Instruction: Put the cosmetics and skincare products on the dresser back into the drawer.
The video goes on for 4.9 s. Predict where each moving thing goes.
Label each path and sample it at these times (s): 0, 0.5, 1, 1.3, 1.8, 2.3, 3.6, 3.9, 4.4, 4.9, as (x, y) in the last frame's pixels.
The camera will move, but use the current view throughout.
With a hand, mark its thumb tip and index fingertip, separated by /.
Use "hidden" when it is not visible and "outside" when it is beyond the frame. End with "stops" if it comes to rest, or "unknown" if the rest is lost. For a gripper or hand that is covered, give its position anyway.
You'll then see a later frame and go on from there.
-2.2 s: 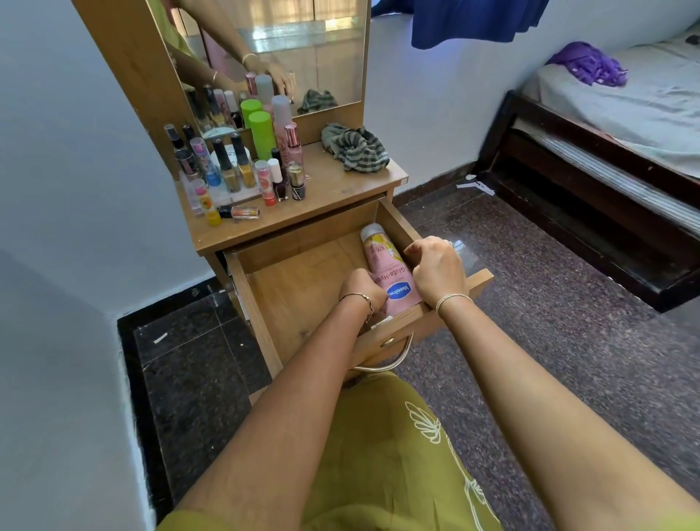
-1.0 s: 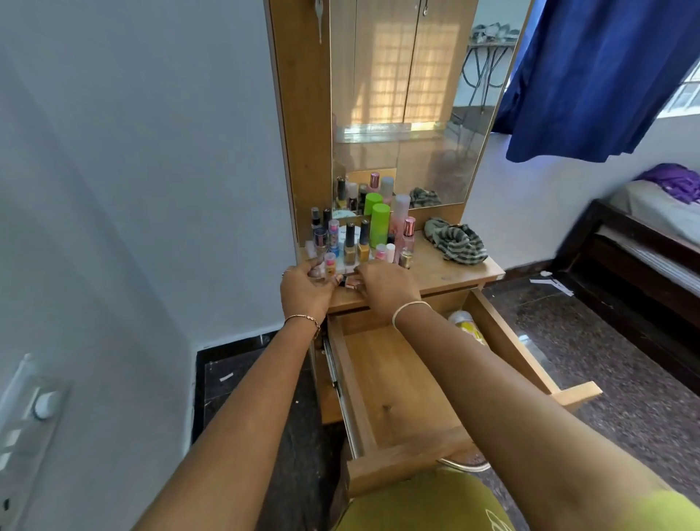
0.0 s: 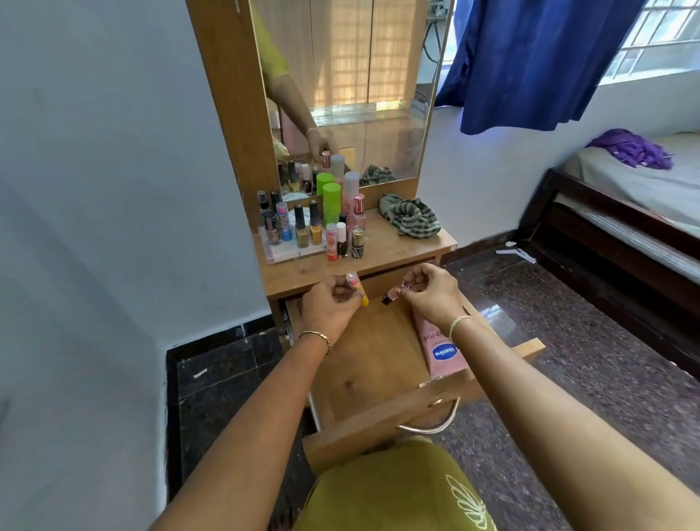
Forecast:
yellow lip balm with pink cap: (358, 289) (388, 292) (394, 288) (396, 287) (395, 287) hidden hidden hidden hidden hidden
rose-gold nail polish with black cap: (394, 293) (410, 286) (405, 286) (405, 287) hidden hidden hidden hidden hidden hidden
coral pink lip balm tube: (331, 242) (331, 242) (331, 242) (331, 242) (331, 242) (334, 238) (396, 298) stops
dark nail polish with gold cap: (358, 243) (358, 243) (358, 243) (358, 243) (358, 243) (357, 244) (411, 300) (408, 300) (408, 303) hidden
left hand: (362, 295)/(355, 285) (389, 297)/(384, 291) (394, 296)/(391, 289) (398, 292)/(390, 288) (369, 270)/(367, 275) (338, 238)/(331, 221) (392, 303)/(396, 292) (396, 303)/(398, 290) (393, 299)/(393, 286) (316, 231)/(309, 216)
right hand: (395, 291)/(404, 283) (414, 287)/(411, 275) (414, 287)/(408, 279) (421, 287)/(413, 279) (396, 259)/(395, 242) (368, 245)/(359, 222) (419, 296)/(414, 284) (417, 301)/(410, 286) (424, 295)/(415, 282) (367, 242)/(358, 220)

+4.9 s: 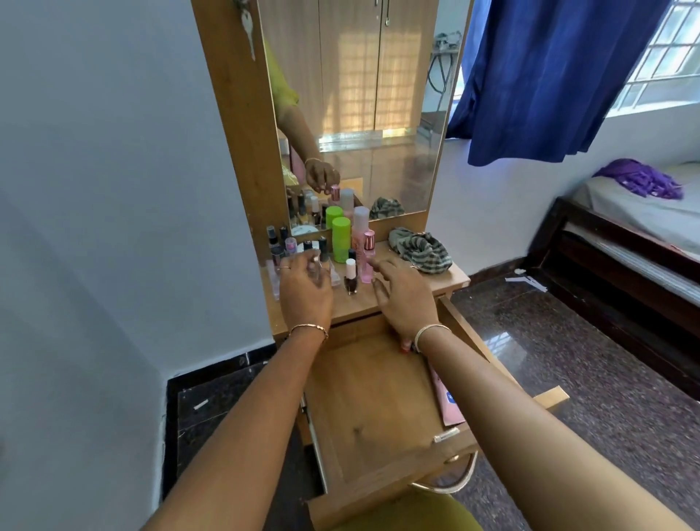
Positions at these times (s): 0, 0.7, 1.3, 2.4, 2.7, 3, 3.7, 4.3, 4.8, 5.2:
tan nail polish with black cap: (310, 250) (305, 256) (369, 313) (395, 329) stops
dark nail polish with white cap: (351, 277) (357, 278) (426, 325) (423, 350) (421, 350) (422, 347) hidden hidden hidden (423, 349)
glitter nail polish with black cap: (277, 254) (277, 254) (277, 254) (277, 254) (277, 254) (277, 254) (277, 254) (275, 265) (340, 310) (393, 349)
blue lip balm with pink lettering: (291, 246) (291, 246) (291, 246) (291, 246) (291, 246) (291, 246) (291, 246) (290, 262) (394, 320) (435, 356)
left hand: (324, 268)/(317, 253) (311, 258)/(301, 245) (375, 302)/(367, 292) (399, 326)/(391, 318) (400, 330)/(393, 319) (393, 327)/(389, 323) (275, 258)/(264, 234) (283, 267)/(276, 252) (347, 311)/(333, 291) (398, 354)/(394, 335)
right hand: (377, 280)/(367, 257) (367, 276)/(357, 260) (430, 318)/(430, 313) (429, 348)/(429, 340) (426, 349)/(428, 335) (422, 339)/(427, 323) (309, 256)/(289, 224) (302, 259)/(296, 245) (408, 313)/(398, 297) (445, 350)/(441, 338)

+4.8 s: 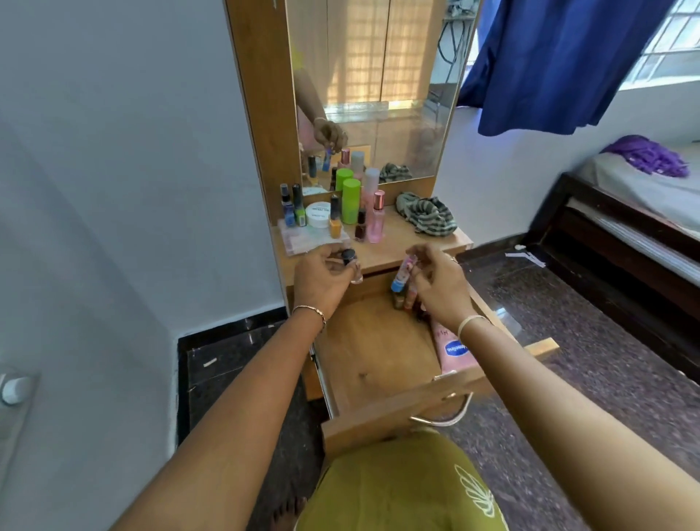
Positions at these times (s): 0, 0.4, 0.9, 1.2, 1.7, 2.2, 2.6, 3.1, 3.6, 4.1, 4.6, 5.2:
glitter nail polish with black cap: (352, 265) (400, 303) (412, 307) (412, 308) stops
blue lip balm with pink lettering: (402, 275) (438, 311) (435, 315) stops
blue nail polish: (288, 208) (288, 208) (288, 208) (288, 208) (288, 208) (288, 208) (285, 194) (289, 208) (370, 285) (413, 319) stops
orange nail polish with black cap: (335, 219) (335, 219) (335, 219) (335, 219) (335, 219) (335, 219) (335, 222) (345, 220) (424, 296) (440, 333) (436, 337) (434, 338)
left hand: (359, 265)/(346, 247) (404, 308)/(401, 291) (417, 313)/(413, 297) (415, 315)/(413, 298) (411, 300)/(408, 284) (305, 208)/(296, 191) (291, 193)/(285, 178) (285, 201)/(281, 183) (370, 276)/(369, 261) (418, 318)/(417, 307) (424, 318)/(424, 306) (374, 269)/(376, 259)
right hand: (417, 269)/(407, 253) (448, 305)/(446, 295) (440, 314)/(441, 308) (438, 315)/(438, 310) (437, 307)/(434, 289) (365, 233)/(358, 204) (342, 213)/(330, 183) (346, 216)/(345, 188) (436, 288)/(428, 270) (449, 326)/(445, 314) (440, 332)/(441, 325) (431, 302)/(436, 301)

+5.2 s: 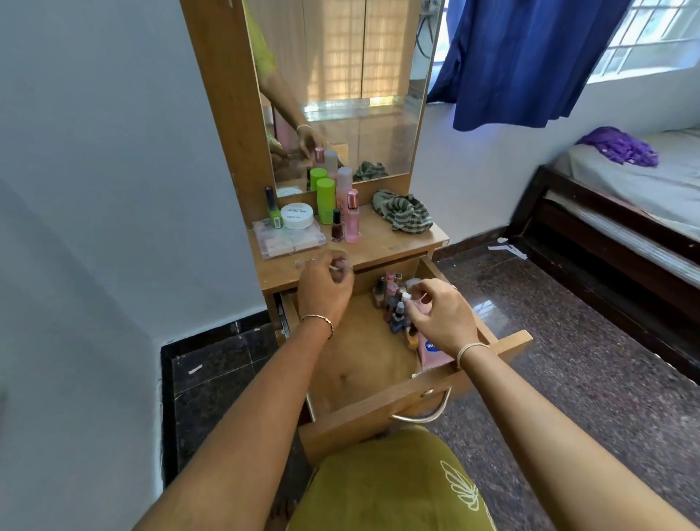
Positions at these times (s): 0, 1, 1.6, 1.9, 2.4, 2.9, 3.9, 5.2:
green nail polish with black cap: (273, 208) (270, 196) (266, 218) (283, 238) (361, 314) (394, 339) (402, 340) (401, 331)
maroon nail polish with black cap: (337, 226) (336, 222) (332, 236) (356, 248) (411, 319) (423, 347) (417, 353) (414, 348)
left hand: (348, 268)/(349, 258) (272, 199)/(267, 179) (262, 215)/(258, 198) (276, 231)/(269, 214) (359, 309)/(358, 293) (394, 330)/(395, 317) (404, 331)/(401, 313) (323, 208)/(322, 176)
right hand: (406, 299)/(411, 297) (334, 215)/(333, 202) (336, 233)/(337, 221) (365, 241)/(362, 233) (424, 307)/(416, 295) (432, 339)/(421, 331) (420, 342)/(419, 338) (343, 224)/(351, 183)

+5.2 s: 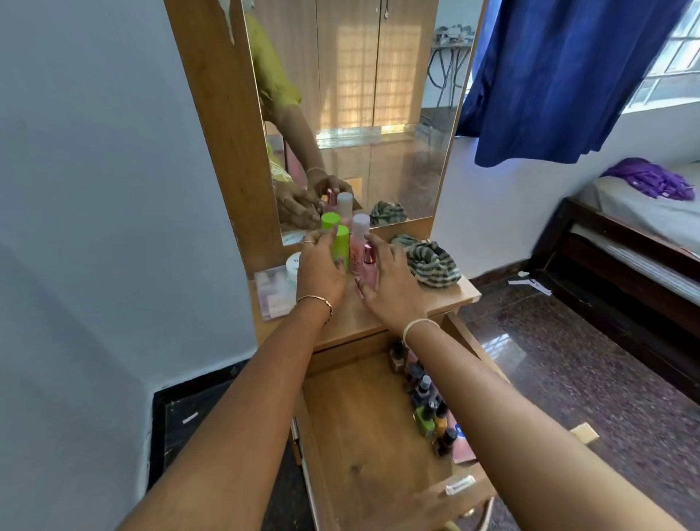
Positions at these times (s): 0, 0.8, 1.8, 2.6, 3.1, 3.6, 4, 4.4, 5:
lime green bottle: (340, 246) (342, 251) (414, 435) (420, 439) (419, 448) (420, 467) stops
pink perfume bottle with metallic cap: (369, 268) (391, 279) (452, 444) (451, 457) stops
tall pink bottle with frosted cap: (359, 241) (359, 241) (359, 241) (359, 241) (359, 241) (359, 241) (359, 241) (359, 241) (375, 260)
left hand: (335, 260)/(335, 224) (352, 255)/(329, 230) (421, 458)/(414, 416) (425, 460)/(421, 415) (426, 469)/(419, 422) (422, 488)/(424, 447) (377, 361)/(378, 339) (316, 283)/(307, 254) (369, 296)/(348, 260)
right hand: (358, 279)/(369, 233) (391, 288)/(397, 241) (458, 456)/(444, 425) (468, 461)/(443, 441) (474, 455)/(445, 442) (471, 416)/(443, 412) (413, 321)/(402, 298) (370, 262)/(365, 211) (380, 245)/(385, 222)

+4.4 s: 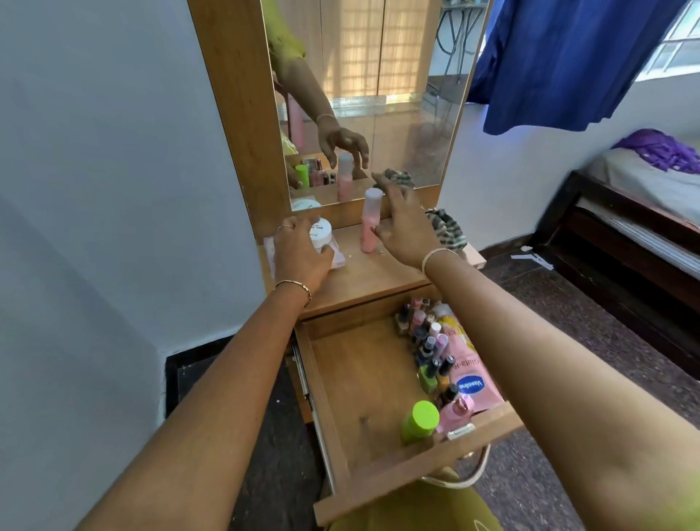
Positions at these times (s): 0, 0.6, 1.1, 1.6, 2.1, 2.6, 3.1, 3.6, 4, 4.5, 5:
tall pink bottle with frosted cap: (371, 220) (385, 224) (422, 337) (424, 376) (432, 382) (433, 389) stops
round white jar: (320, 232) (320, 232) (320, 232) (320, 232) (320, 232) (320, 232) (320, 232) (313, 229) (347, 244) (387, 355) (398, 370)
left hand: (325, 247)/(316, 219) (377, 259)/(357, 224) (420, 363)/(414, 334) (409, 393)/(414, 372) (405, 392)/(421, 376) (393, 374)/(404, 352) (315, 266)/(301, 238) (312, 244)/(301, 216) (336, 243)/(323, 233) (375, 357)/(372, 349) (390, 365)/(382, 359)
right hand: (379, 227)/(375, 176) (390, 209)/(395, 186) (427, 317)/(435, 304) (420, 373)/(433, 361) (428, 380)/(442, 365) (434, 336)/(442, 346) (347, 259)/(351, 240) (317, 245)/(326, 213) (341, 269)/(356, 224) (450, 339)/(437, 324) (470, 352)/(459, 343)

